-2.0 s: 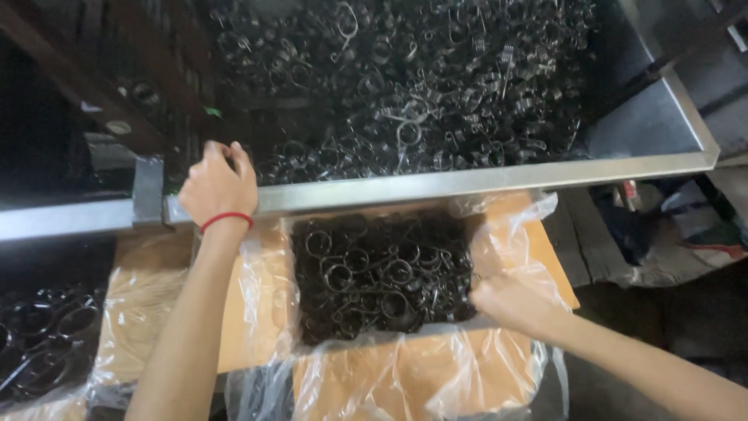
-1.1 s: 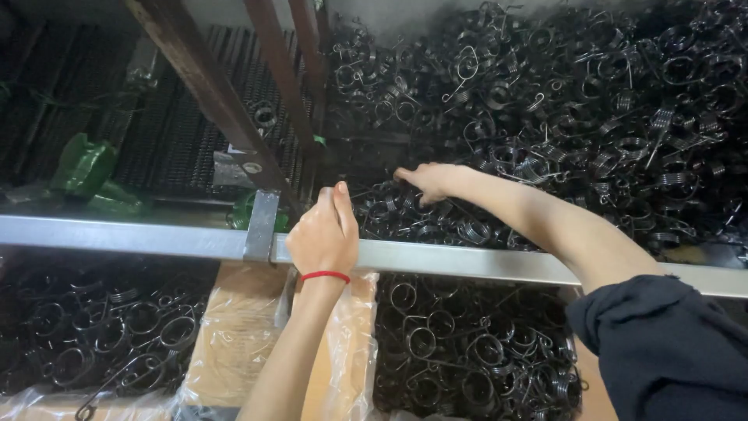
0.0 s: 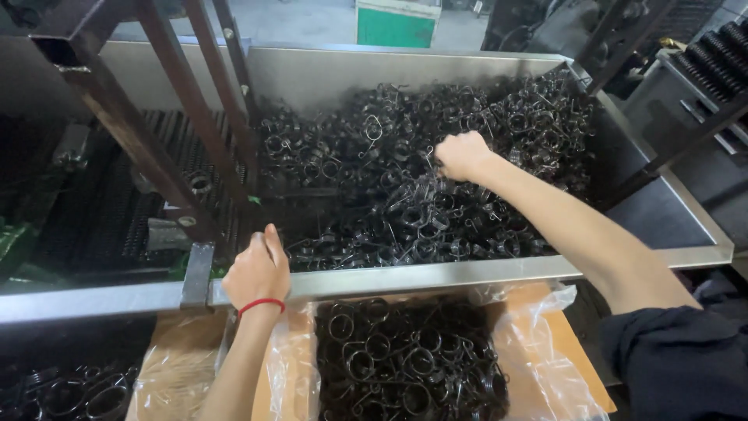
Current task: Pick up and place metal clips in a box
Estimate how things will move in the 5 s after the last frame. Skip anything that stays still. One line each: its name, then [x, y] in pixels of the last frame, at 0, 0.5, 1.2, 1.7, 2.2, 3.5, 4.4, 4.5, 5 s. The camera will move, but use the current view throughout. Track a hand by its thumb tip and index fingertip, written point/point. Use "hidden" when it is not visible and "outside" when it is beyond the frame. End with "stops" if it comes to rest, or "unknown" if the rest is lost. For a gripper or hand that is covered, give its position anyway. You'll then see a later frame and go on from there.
bunch of black coiled metal clips: [435, 173] [449, 159] [473, 141] [498, 115] [399, 201] [416, 204] [401, 207] [396, 207] [400, 194]
left hand: [271, 230]/[269, 253] [270, 228]/[269, 251] [273, 236]/[270, 249] [273, 236]/[270, 248] [275, 239]/[271, 249] [278, 238]/[272, 247] [328, 245]/[297, 213] [358, 249]/[318, 195] [372, 213]/[363, 182]
right hand: [438, 172]/[447, 164] [445, 134]/[446, 145] [460, 143]/[475, 125] [502, 107]/[506, 92] [399, 222]/[391, 197] [417, 202]/[417, 177] [419, 196]/[425, 176] [426, 192]/[432, 173] [449, 197]/[449, 182]

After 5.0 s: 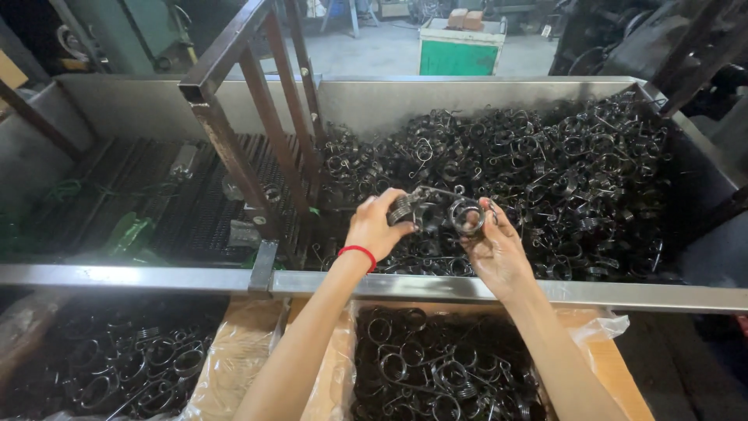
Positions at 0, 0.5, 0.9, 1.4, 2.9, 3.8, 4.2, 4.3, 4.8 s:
bunch of black coiled metal clips: [437, 212] [437, 221] [430, 214] [419, 213] [415, 353] hidden hidden hidden hidden
left hand: [410, 228]/[404, 200] [386, 222]/[382, 201] [383, 205]/[374, 186] [392, 197]/[382, 177] [373, 359]/[365, 348] [430, 340]/[421, 317] [428, 330]/[420, 311] [436, 333]/[430, 316] [306, 225]/[298, 222]
right hand: [484, 216]/[485, 202] [505, 222]/[502, 208] [505, 226]/[498, 212] [467, 252]/[461, 233] [460, 344]/[458, 336] [459, 315]/[447, 302] [432, 314]/[427, 311] [432, 294]/[430, 290] [373, 239]/[373, 235]

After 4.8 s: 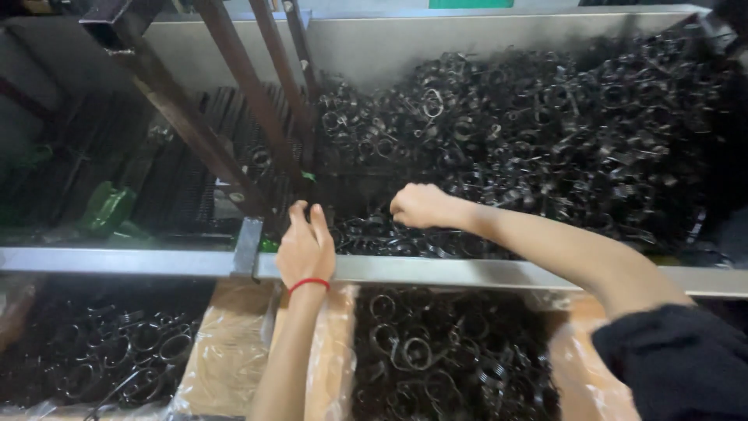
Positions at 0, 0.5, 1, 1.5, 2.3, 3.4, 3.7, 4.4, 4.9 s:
bunch of black coiled metal clips: hidden [390, 184] [470, 248] [402, 413] hidden hidden hidden hidden hidden
bunch of black coiled metal clips: hidden hidden hidden hidden hidden [338, 236] [359, 231] [429, 260] [399, 419]
left hand: [319, 207]/[308, 202] [326, 209]/[318, 209] [336, 219]/[326, 224] [341, 218]/[332, 224] [332, 233]/[327, 226] [327, 237]/[326, 230] [329, 236]/[327, 231] [334, 241]/[330, 234] [334, 244]/[329, 233]
right hand: [395, 216]/[394, 211] [392, 171]/[405, 172] [478, 242]/[469, 249] outside [357, 253]/[354, 230] [340, 238]/[345, 240] [366, 232]/[369, 229] [442, 272]/[450, 269] outside/[407, 415]

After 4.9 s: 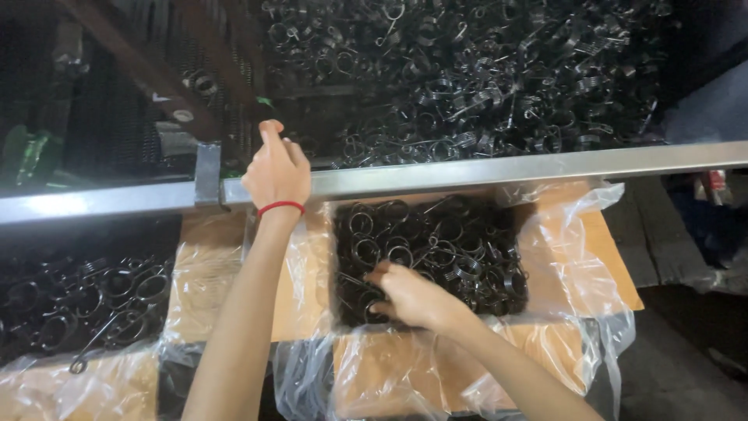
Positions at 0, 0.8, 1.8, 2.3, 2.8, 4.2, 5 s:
bunch of black coiled metal clips: hidden [336, 95] [279, 163] [331, 102] [375, 133] hidden hidden
left hand: [287, 142]/[281, 131] [242, 139]/[250, 128] [250, 152]/[262, 145] [251, 156]/[265, 150] [254, 141]/[264, 139] [275, 138]/[278, 140] [256, 133]/[266, 142]
right hand: [378, 310]/[378, 291] [330, 91]/[337, 88] [285, 172]/[287, 163] [336, 98]/[335, 93] [394, 134]/[400, 139] [380, 83]/[383, 76] [385, 124]/[374, 117]

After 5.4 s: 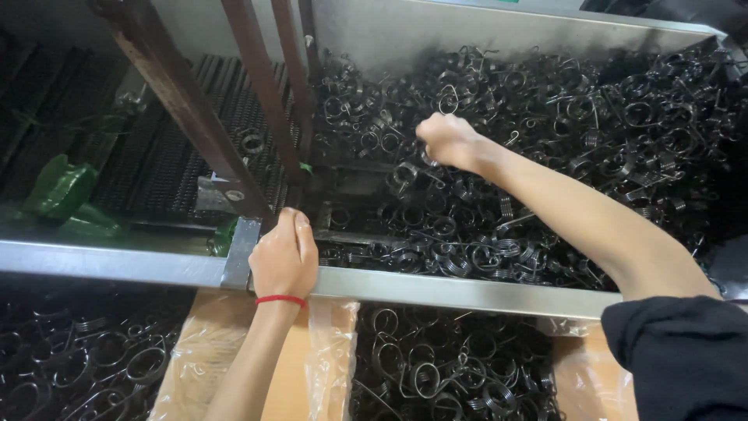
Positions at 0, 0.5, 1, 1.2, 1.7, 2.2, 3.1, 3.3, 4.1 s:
bunch of black coiled metal clips: [418, 164] [449, 171] [449, 216] [460, 199] [569, 256] [542, 417] hidden hidden hidden
bunch of black coiled metal clips: hidden hidden hidden hidden hidden hidden [430, 220] [419, 201] [412, 251]
left hand: [297, 219]/[303, 226] [304, 219]/[302, 219] [311, 215]/[308, 217] [309, 214]/[307, 215] [304, 219]/[298, 225] [299, 224]/[299, 232] [305, 230]/[302, 232] [303, 230]/[304, 235] [304, 231]/[303, 245]
right hand: [433, 146]/[424, 144] [452, 172]/[449, 173] [453, 214]/[450, 208] [480, 192]/[475, 192] [586, 274]/[572, 254] outside/[534, 397] [427, 218]/[433, 209] [415, 195]/[422, 198] [417, 253]/[418, 249]

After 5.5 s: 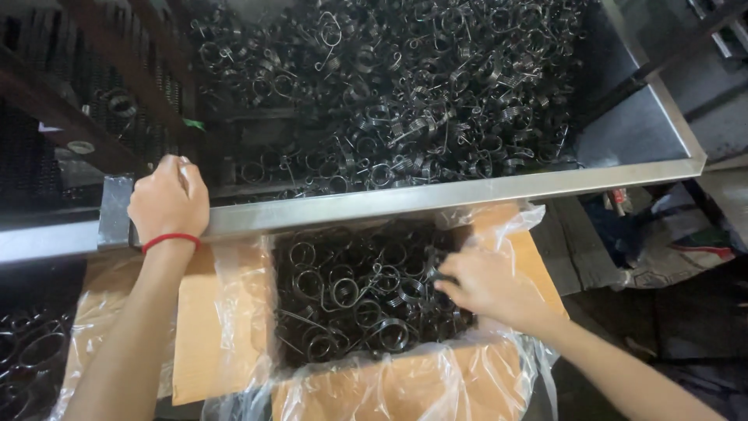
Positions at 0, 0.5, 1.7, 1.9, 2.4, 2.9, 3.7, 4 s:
bunch of black coiled metal clips: hidden hidden [327, 150] [331, 110] [301, 144] [321, 176] [428, 180] [419, 270]
left hand: [184, 166]/[186, 182] [187, 166]/[188, 183] [168, 173]/[175, 194] [166, 173]/[174, 195] [173, 173]/[178, 193] [172, 172]/[179, 193] [187, 171]/[184, 190] [186, 173]/[188, 194]
right hand: [438, 285]/[454, 291] [449, 284]/[451, 278] [316, 155]/[329, 147] [305, 104]/[320, 114] [298, 157]/[301, 143] [323, 189]/[322, 174] [439, 210]/[448, 212] [437, 288]/[430, 287]

